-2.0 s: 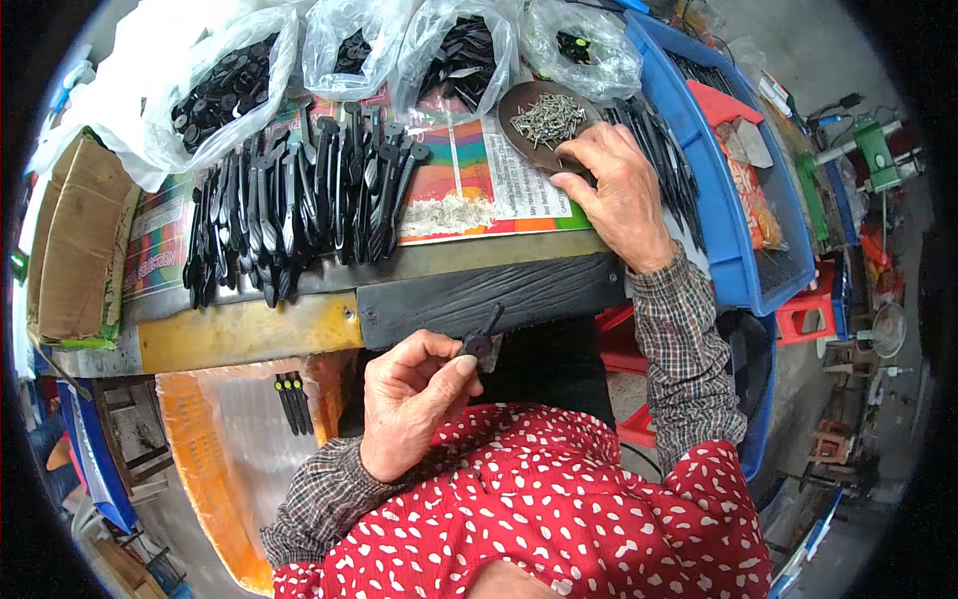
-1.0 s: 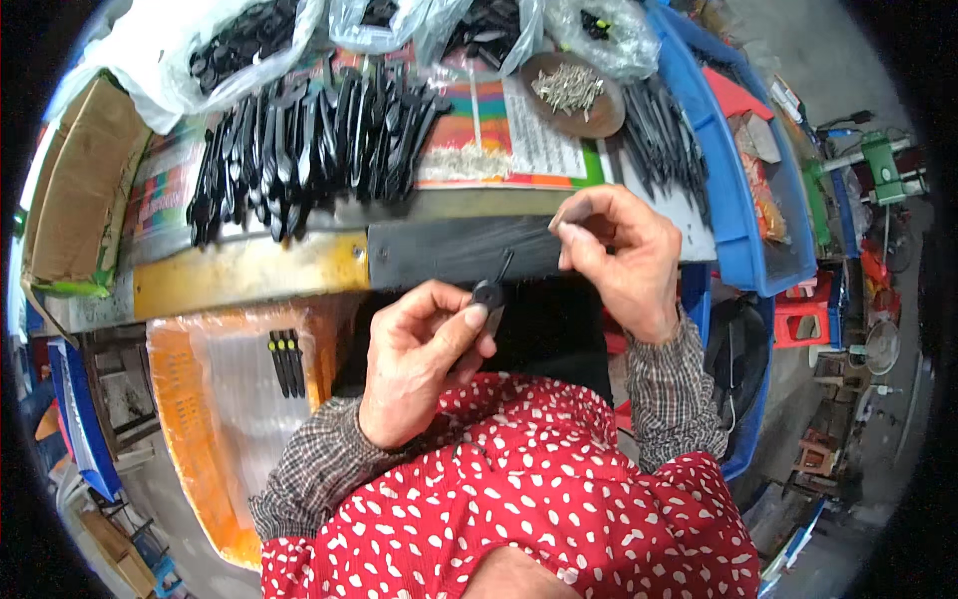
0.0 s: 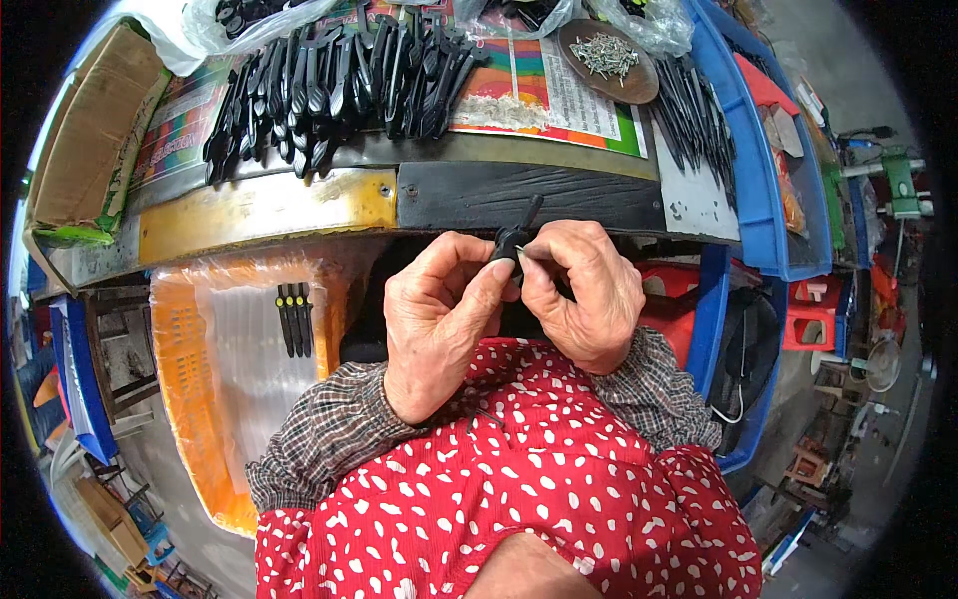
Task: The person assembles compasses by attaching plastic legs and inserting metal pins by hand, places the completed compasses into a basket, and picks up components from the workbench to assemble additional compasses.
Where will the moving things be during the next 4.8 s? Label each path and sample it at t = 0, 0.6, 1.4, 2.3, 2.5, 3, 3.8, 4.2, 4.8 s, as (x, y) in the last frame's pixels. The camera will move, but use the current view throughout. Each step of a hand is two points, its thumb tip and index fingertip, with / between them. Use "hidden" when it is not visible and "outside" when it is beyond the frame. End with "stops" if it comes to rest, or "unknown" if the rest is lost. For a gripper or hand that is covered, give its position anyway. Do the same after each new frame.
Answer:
black plastic drawing compass: (509, 247) (506, 247) (516, 253) (535, 282) (525, 271) (518, 271) (519, 276) (526, 274) (528, 238)
small metal pin: (518, 249) (508, 256) hidden (538, 279) (527, 267) hidden hidden (528, 270) hidden
left hand: (505, 268)/(504, 263) (500, 271)/(499, 262) (509, 276)/(511, 274) (521, 294)/(525, 299) (512, 288)/(515, 292) (509, 290)/(510, 291) (510, 292)/(511, 295) (524, 295)/(515, 263) (513, 260)/(514, 228)
right hand: (527, 258)/(541, 238) (520, 260)/(533, 246) (520, 251)/(513, 241) (549, 239)/(536, 265) (532, 235)/(524, 256) (521, 265)/(514, 256) (524, 262)/(517, 254) (538, 242)/(532, 248) (645, 120)/(641, 116)

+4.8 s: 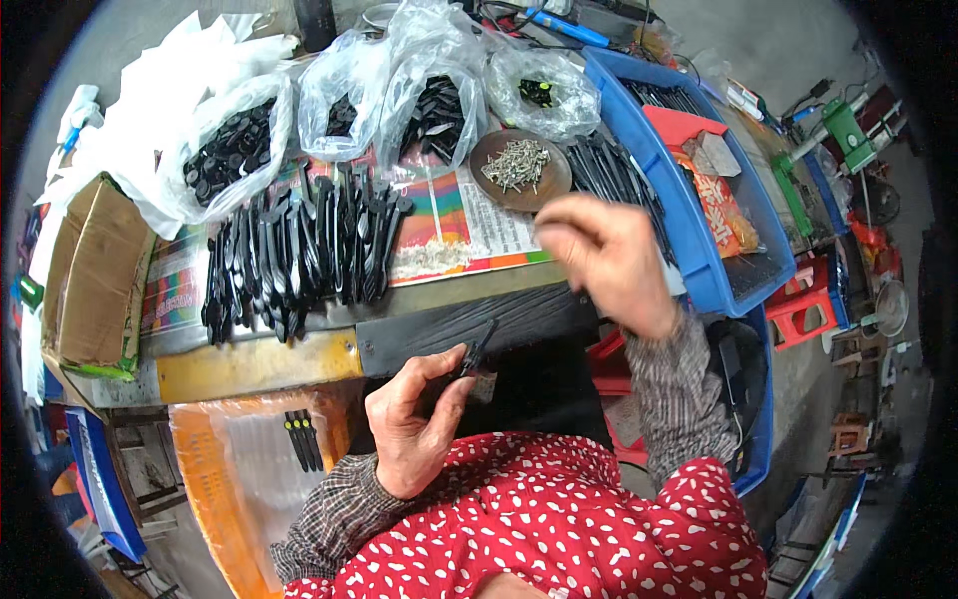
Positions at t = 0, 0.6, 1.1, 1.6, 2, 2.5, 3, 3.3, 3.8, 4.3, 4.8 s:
black plastic drawing compass: (469, 364) (472, 350) (474, 347) (461, 345) (445, 346) (449, 364) (449, 368) (449, 370) stops
black round cap with yellow-green center: hidden hidden hidden (542, 87) (518, 205) (478, 361) (461, 377) stops
left hand: (460, 383)/(455, 358) (460, 371)/(459, 346) (461, 370)/(460, 343) (453, 369)/(452, 347) (436, 370)/(434, 352) (437, 385)/(436, 364) unknown
right hand: (542, 239)/(543, 232) (546, 90)/(546, 89) (541, 93)/(542, 87) (551, 90)/(553, 88) (528, 205)/(525, 195) (485, 363)/(481, 343) (468, 379)/(467, 358) (466, 377)/(468, 354) (465, 377)/(466, 360) (463, 378)/(467, 358) (462, 379)/(467, 341)

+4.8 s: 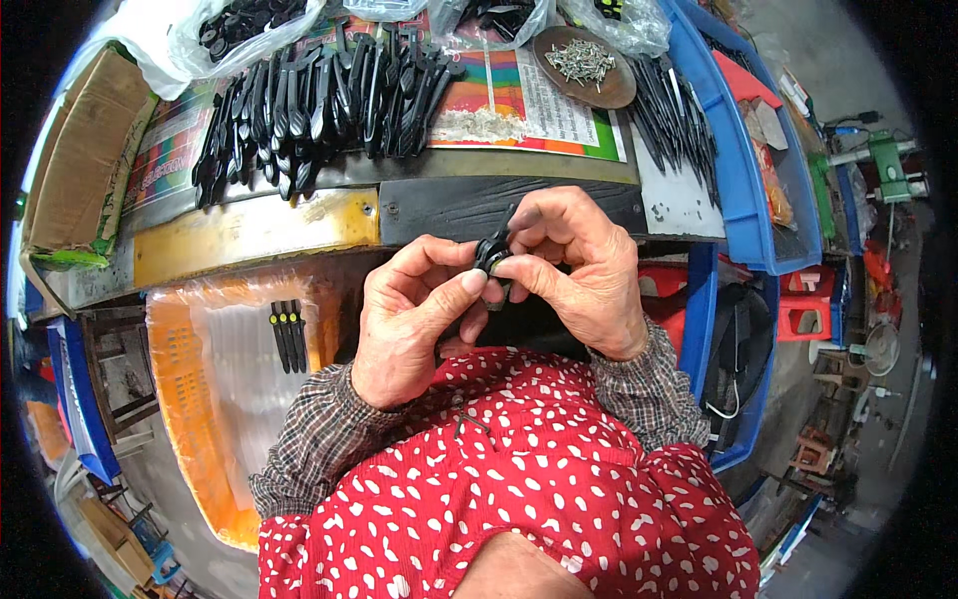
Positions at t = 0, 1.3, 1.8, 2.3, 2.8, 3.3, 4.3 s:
black round cap with yellow-green center: (498, 264) (491, 261) (485, 263) (481, 255) (481, 251) (485, 249) (478, 244)
right hand: (504, 262)/(518, 216) (493, 263)/(519, 233) (490, 259)/(499, 231) (483, 261)/(496, 239) (478, 273)/(497, 234) (475, 267)/(500, 233) (465, 255)/(504, 253)

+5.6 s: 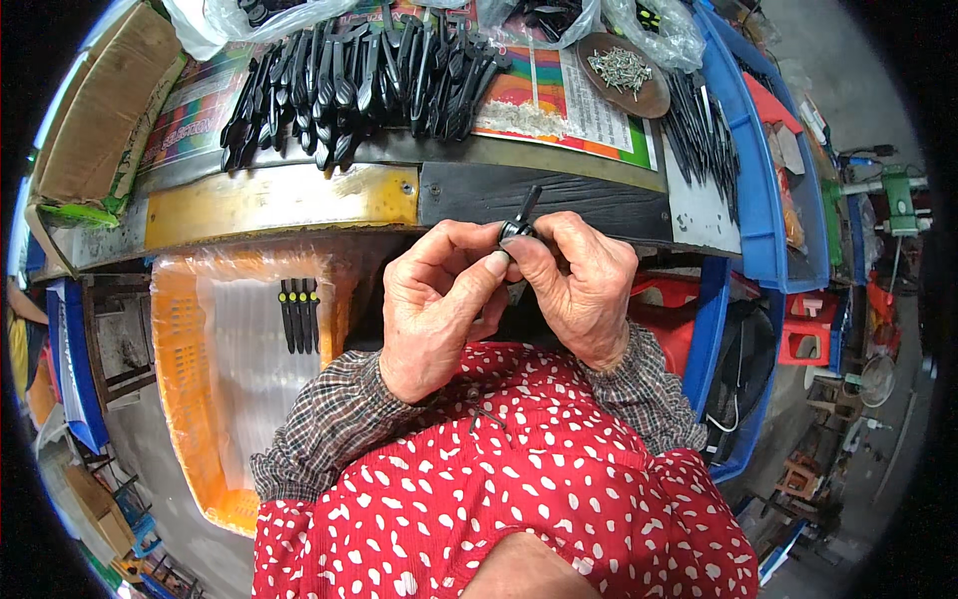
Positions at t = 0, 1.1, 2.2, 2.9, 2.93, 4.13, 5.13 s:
black plastic drawing compass: (513, 237) (520, 248) (516, 245) (506, 241) (505, 241) (510, 246) (478, 249)
black round cap with yellow-green center: (518, 235) (531, 250) (523, 249) (512, 243) (511, 243) (515, 241) (486, 236)
left hand: (495, 261)/(502, 237) (504, 271)/(511, 241) (492, 274)/(504, 250) (487, 270)/(496, 245) (487, 270)/(497, 248) (492, 276)/(499, 247) (463, 263)/(475, 237)
right hand: (506, 244)/(540, 241) (535, 227)/(569, 162) (506, 262)/(540, 235) (497, 254)/(533, 240) (496, 254)/(531, 240) (495, 250)/(528, 247) (482, 274)/(511, 254)

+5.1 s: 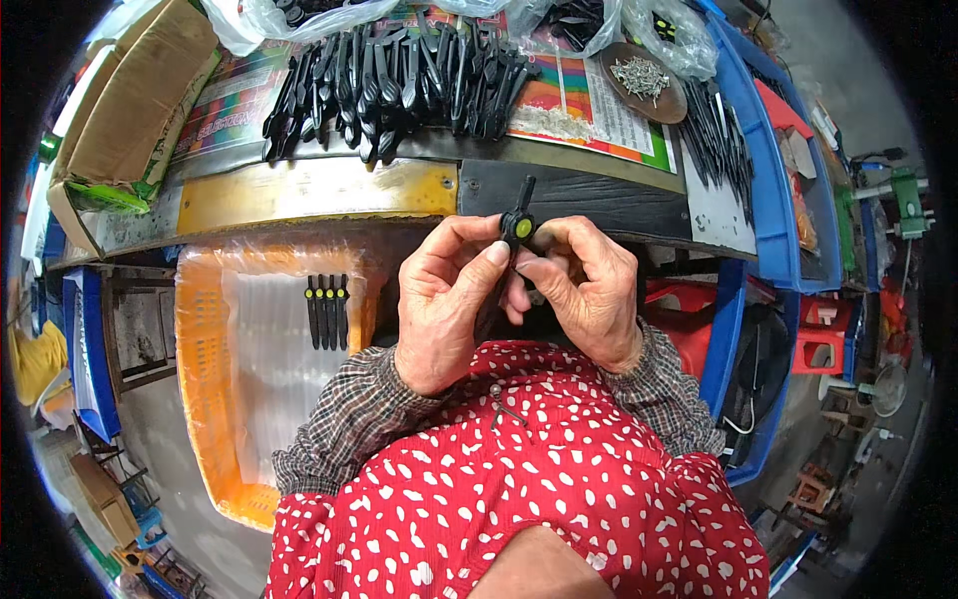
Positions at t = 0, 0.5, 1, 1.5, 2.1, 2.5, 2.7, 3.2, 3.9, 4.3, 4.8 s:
black plastic drawing compass: (515, 240) (498, 235) (481, 259) (472, 266) (467, 266) (449, 258) (449, 259) (462, 265) (455, 258) (439, 289) (355, 310)
black round cap with yellow-green center: (522, 228) (498, 216) (475, 231) (465, 242) (458, 240) (438, 224) (437, 226) (451, 231) (447, 233) (437, 262) (349, 286)
left hand: (501, 252)/(512, 229) (488, 242)/(494, 219) (485, 276)/(482, 262) (484, 284)/(479, 275) (479, 281)/(476, 276) (465, 268)/(460, 260) (459, 267)/(456, 258) (477, 293)/(469, 256) (467, 298)/(463, 258) (447, 341)/(469, 292) (390, 325)/(396, 308)
right hand: (519, 263)/(544, 247) (491, 303)/(501, 288) (496, 304)/(501, 308) (498, 307)/(500, 312) (495, 305)/(500, 306) (498, 290)/(495, 290) (491, 309)/(489, 306) (494, 313)/(494, 313) (507, 308)/(510, 304) (490, 340)/(498, 334) (446, 345)/(448, 334)

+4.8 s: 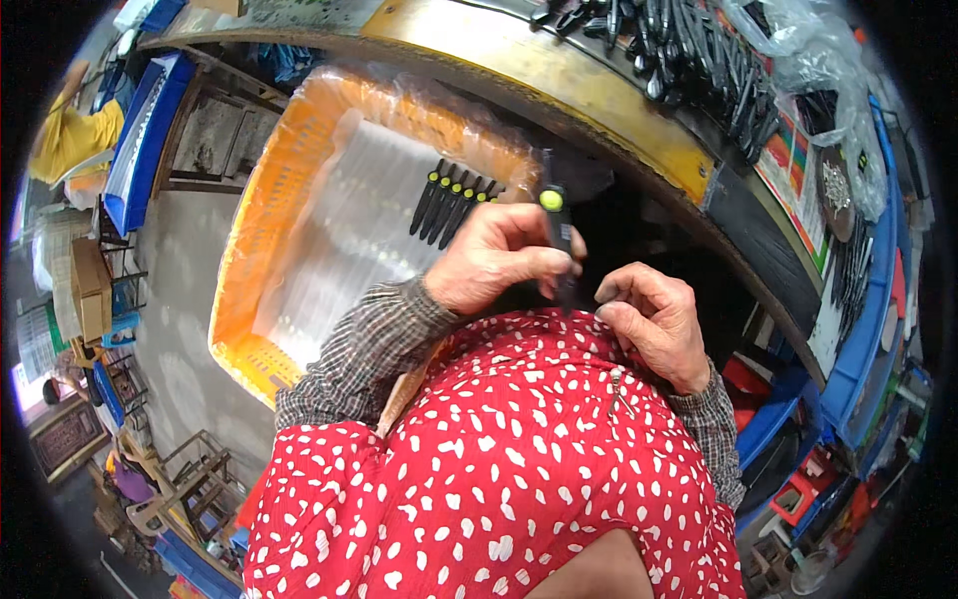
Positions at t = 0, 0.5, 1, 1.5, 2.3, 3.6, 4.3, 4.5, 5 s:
black plastic drawing compass: (558, 229) (409, 202) (419, 194) stops
black round cap with yellow-green center: (551, 199) (414, 181) (423, 174) stops
left hand: (560, 261)/(570, 247) (411, 214)/(405, 196) (414, 197)/(413, 174) (421, 191)/(420, 166) (424, 194)/(420, 170) outside outside outside outside
right hand: (603, 311)/(606, 300) (608, 292)/(612, 291) (605, 287)/(609, 286) (604, 286)/(608, 284) (619, 289)/(626, 285) (673, 303)/(683, 291) (848, 271)/(851, 269) (859, 275)/(863, 277) (854, 238)/(862, 257)

